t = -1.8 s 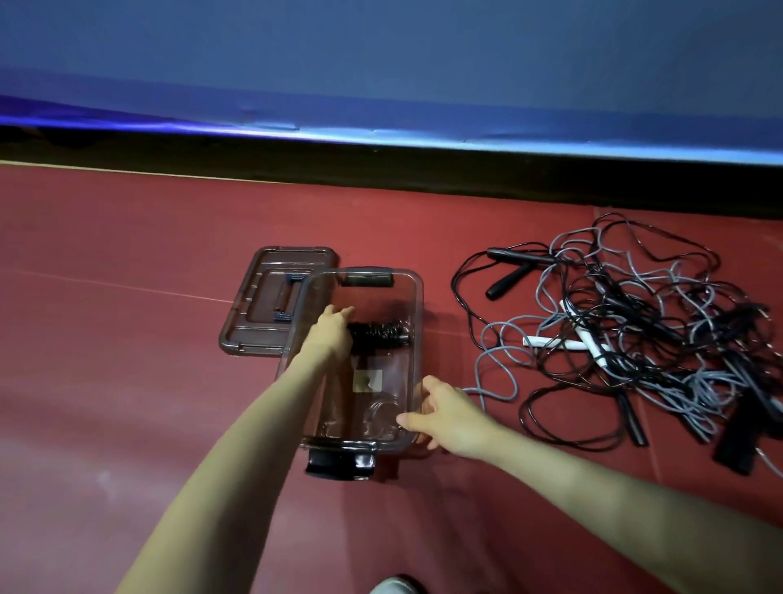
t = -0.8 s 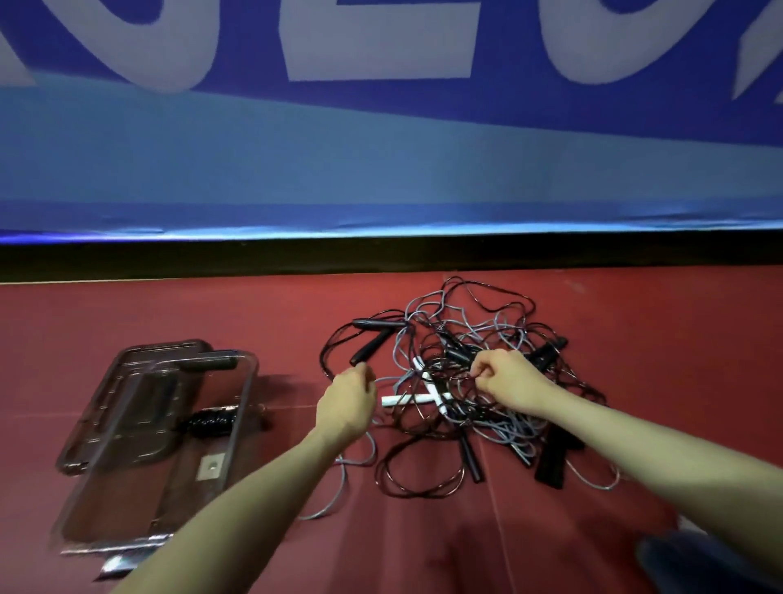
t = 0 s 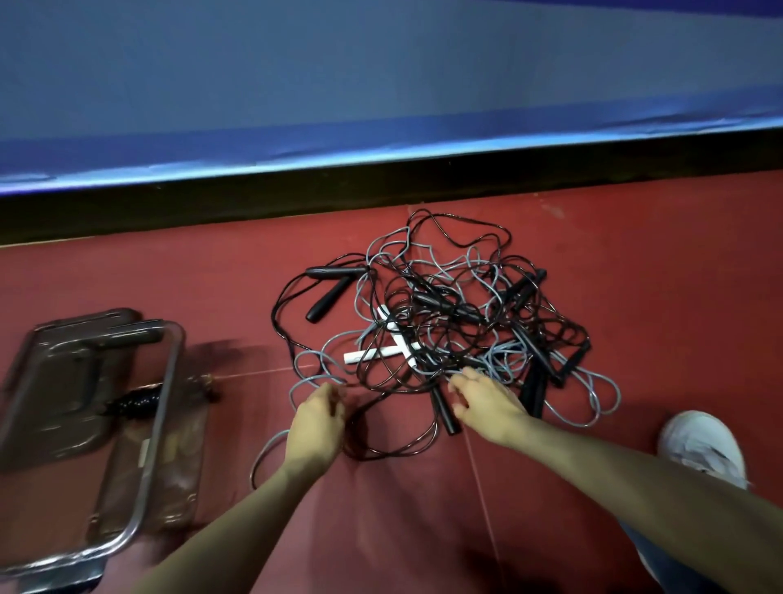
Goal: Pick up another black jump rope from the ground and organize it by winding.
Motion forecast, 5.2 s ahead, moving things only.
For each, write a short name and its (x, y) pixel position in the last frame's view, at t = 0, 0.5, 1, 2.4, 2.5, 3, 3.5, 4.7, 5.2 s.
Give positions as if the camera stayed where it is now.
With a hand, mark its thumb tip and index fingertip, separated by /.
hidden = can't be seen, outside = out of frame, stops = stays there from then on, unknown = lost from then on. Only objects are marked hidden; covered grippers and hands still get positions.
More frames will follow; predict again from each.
black jump rope: (401, 402) (394, 404) (396, 402) (357, 157) (352, 67) hidden outside outside outside
left hand: (342, 401)/(345, 402) (350, 439)/(330, 427) (344, 452)/(353, 438) outside/(264, 7) outside unknown
right hand: (454, 403)/(451, 394) (443, 399)/(417, 372) (454, 389)/(423, 368) (365, 214)/(397, 149) (363, 120)/(382, 70) unknown

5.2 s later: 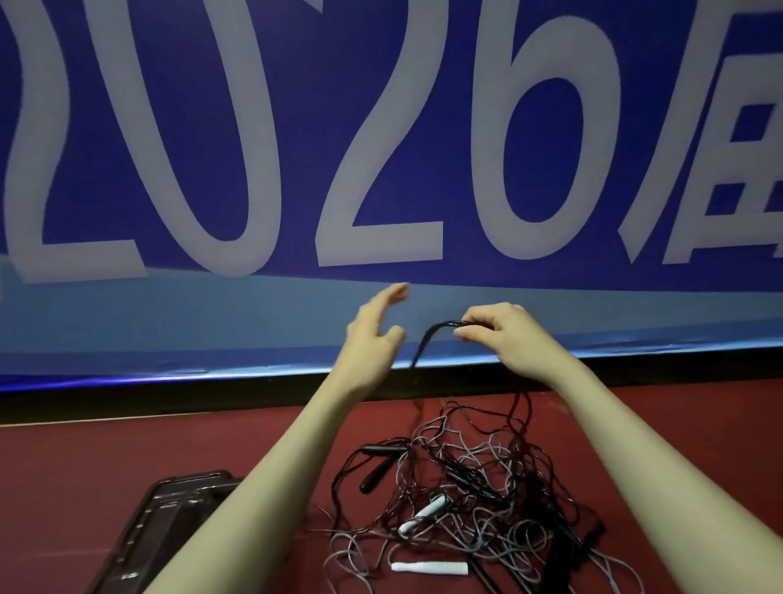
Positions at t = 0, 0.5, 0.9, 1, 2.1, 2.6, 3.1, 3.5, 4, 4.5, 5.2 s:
black jump rope: (447, 328) (447, 305) (424, 314) (417, 299) (425, 335) (436, 364) (465, 379) (476, 373) (449, 360) (441, 350) (495, 275)
left hand: (397, 331)/(409, 288) (395, 281)/(408, 299) (326, 288)/(345, 292) (318, 311)/(340, 313) (352, 292)/(362, 294) (321, 308)/(335, 308) (311, 353)/(334, 357) (429, 349)/(431, 311) (423, 320)/(429, 332) (403, 306)/(402, 335) (422, 326)/(429, 356)
right hand: (456, 327)/(466, 343) (470, 363)/(478, 374) (496, 387)/(502, 404) (501, 349)/(504, 366) (468, 403)/(477, 423) (487, 425)/(496, 435) (500, 424)/(496, 432) (472, 391)/(464, 398) (460, 385)/(458, 397) (455, 378)/(462, 389) (497, 285)/(496, 297)

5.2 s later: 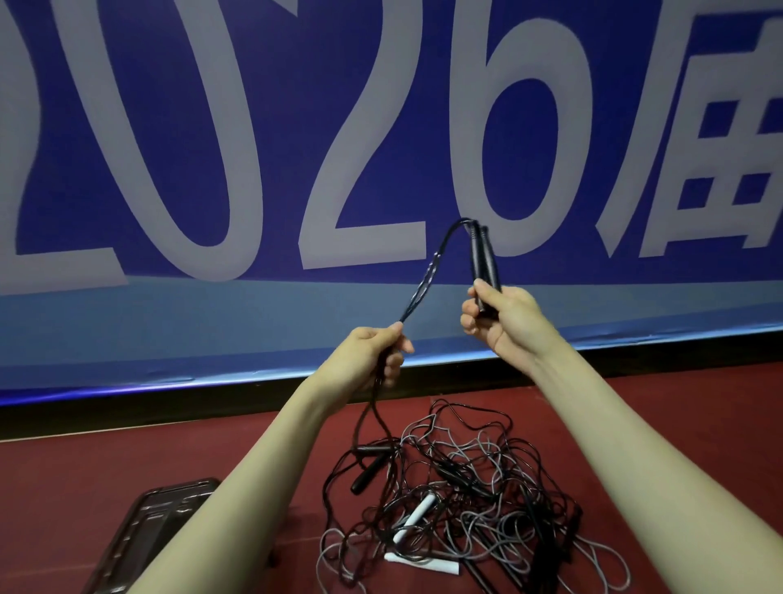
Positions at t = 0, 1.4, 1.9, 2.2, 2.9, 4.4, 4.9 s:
black jump rope: (471, 272) (420, 336) (410, 360) (418, 357) (442, 334) (403, 319) (442, 276)
left hand: (401, 324)/(409, 353) (408, 307)/(393, 314) (407, 329)/(393, 350) (418, 319)/(397, 345) (436, 294)/(416, 326) (390, 298)/(408, 327) (476, 344)/(459, 360)
right hand: (475, 282)/(473, 293) (427, 361)/(431, 361) (422, 390)/(428, 388) (431, 388)/(439, 387) (447, 348)/(453, 340) (444, 293)/(459, 304) (471, 263)/(487, 285)

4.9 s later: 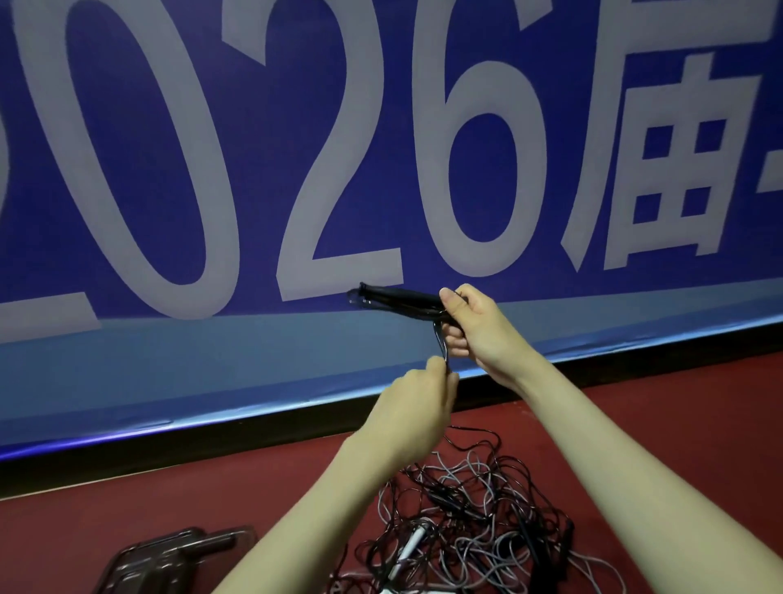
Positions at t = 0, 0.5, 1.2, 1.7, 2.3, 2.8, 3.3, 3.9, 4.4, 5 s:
black jump rope: (414, 305) (419, 341) (383, 382) (384, 330) (396, 322) (392, 357) (373, 355) (421, 289) (402, 307) (388, 353)
left hand: (450, 369)/(435, 385) (418, 350)/(411, 351) (380, 362)/(374, 379) (388, 342)/(407, 365) (410, 336)/(396, 334) (399, 350)/(374, 350) (377, 314)/(383, 362) (427, 350)/(426, 375) (408, 319)/(392, 330) (372, 342)/(368, 351)
right hand: (439, 290)/(456, 311) (421, 337)/(424, 344) (403, 367)/(405, 374) (413, 321)/(411, 330) (422, 304)/(424, 312) (410, 332)/(410, 339) (402, 329)/(398, 337) (453, 283)/(454, 297) (432, 297)/(430, 297) (404, 329)/(406, 333)

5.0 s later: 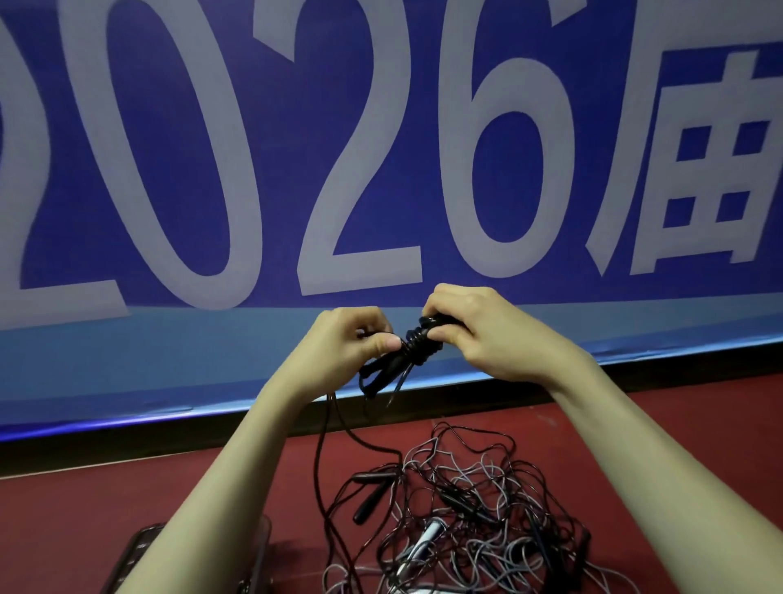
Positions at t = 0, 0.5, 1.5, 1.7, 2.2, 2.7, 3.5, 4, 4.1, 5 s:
black jump rope: (410, 349) (414, 358) (445, 282) (432, 284) (423, 322) (443, 344) (430, 317) (451, 273) (453, 278) (426, 318)
left hand: (394, 338)/(390, 346) (409, 332)/(403, 358) (431, 332)/(432, 346) (418, 314)/(414, 331) (417, 314)/(386, 311) (436, 344)/(415, 352) (425, 278)/(439, 338) (430, 326)/(442, 360) (436, 334)/(439, 361) (408, 323)/(387, 330)
right hand: (427, 326)/(429, 330) (436, 332)/(434, 341) (480, 274)/(476, 288) (470, 272)/(466, 282) (441, 289)/(442, 296) (464, 311)/(455, 322) (471, 284)/(460, 295) (484, 278)/(478, 288) (489, 282)/(483, 291) (449, 298)/(449, 300)

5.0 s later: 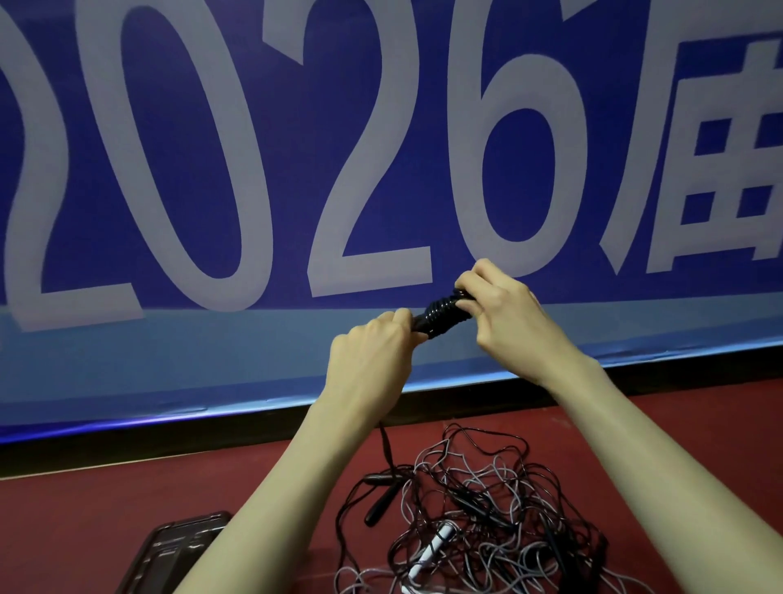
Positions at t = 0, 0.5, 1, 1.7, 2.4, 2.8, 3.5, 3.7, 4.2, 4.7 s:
black jump rope: (437, 318) (462, 362) (456, 343) (376, 336) (423, 334) (446, 341) (465, 362) (458, 345) (435, 328) (420, 324)
left hand: (418, 324)/(397, 331) (452, 368)/(433, 368) (447, 332)/(435, 352) (361, 342)/(368, 343) (422, 368)/(422, 381) (429, 354)/(407, 359) (449, 341)/(441, 354) (445, 307)/(440, 323) (410, 305)/(411, 322) (395, 308)/(399, 320)
right hand: (459, 298)/(459, 300) (474, 329)/(470, 338) (475, 298)/(471, 313) (413, 317)/(410, 334) (451, 312)/(450, 321) (471, 309)/(470, 319) (478, 331)/(478, 346) (478, 312)/(473, 332) (466, 292)/(464, 312) (453, 296)/(453, 313)

